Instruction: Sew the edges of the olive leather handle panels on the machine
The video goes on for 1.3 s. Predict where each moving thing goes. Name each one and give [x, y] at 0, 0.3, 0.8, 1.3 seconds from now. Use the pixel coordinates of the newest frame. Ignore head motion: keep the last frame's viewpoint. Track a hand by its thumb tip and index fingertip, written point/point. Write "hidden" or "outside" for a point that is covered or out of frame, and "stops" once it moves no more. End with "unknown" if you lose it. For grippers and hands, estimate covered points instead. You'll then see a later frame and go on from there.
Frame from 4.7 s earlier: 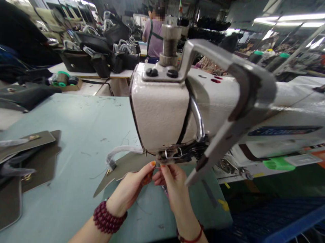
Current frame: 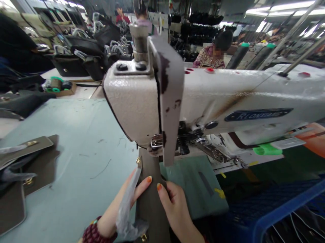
olive leather panel with wrapped handle: [152, 199] [150, 205] [152, 199] [151, 186]
left hand: [149, 182]/[150, 168] [149, 175]/[149, 168] [150, 170]/[154, 165] [149, 159]/[154, 153]
right hand: [159, 184]/[161, 199] [159, 187]/[164, 203] [160, 182]/[161, 196] [158, 167]/[159, 179]

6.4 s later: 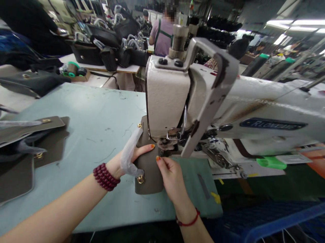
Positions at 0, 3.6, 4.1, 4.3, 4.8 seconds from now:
olive leather panel with wrapped handle: [149, 159] [155, 158] [152, 156] [150, 152] [141, 150]
right hand: [158, 157]/[158, 170] [167, 153]/[163, 158] [165, 155]/[161, 164] [163, 155]/[158, 161] [161, 166]/[156, 178]

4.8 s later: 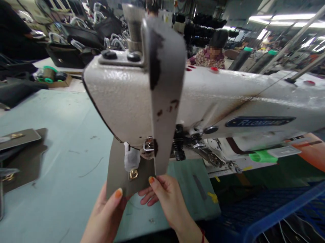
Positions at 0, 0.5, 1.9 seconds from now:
olive leather panel with wrapped handle: [127, 159] [135, 158] [136, 159]
left hand: [123, 183]/[124, 167] [141, 180]/[143, 192] [147, 179]/[151, 193]
right hand: [150, 174]/[146, 188] [150, 182]/[151, 194] [150, 178]/[150, 193]

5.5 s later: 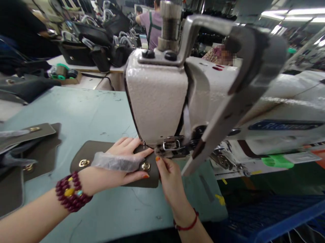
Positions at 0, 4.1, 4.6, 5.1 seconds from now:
olive leather panel with wrapped handle: [116, 164] [144, 159] [124, 185] [141, 197]
left hand: [149, 171]/[152, 151] [138, 172]/[140, 168] unknown
right hand: [158, 157]/[156, 171] [155, 159]/[145, 172] [148, 156]/[144, 174] [154, 160]/[158, 174]

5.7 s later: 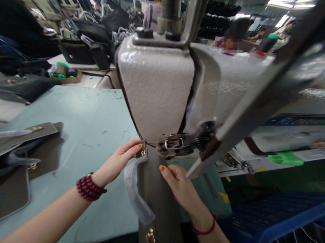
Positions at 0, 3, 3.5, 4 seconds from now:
olive leather panel with wrapped handle: [158, 192] [124, 198] [127, 201] [125, 195]
left hand: [141, 146]/[145, 141] [129, 158]/[133, 154] [132, 172]/[126, 153] [85, 201]/[74, 176]

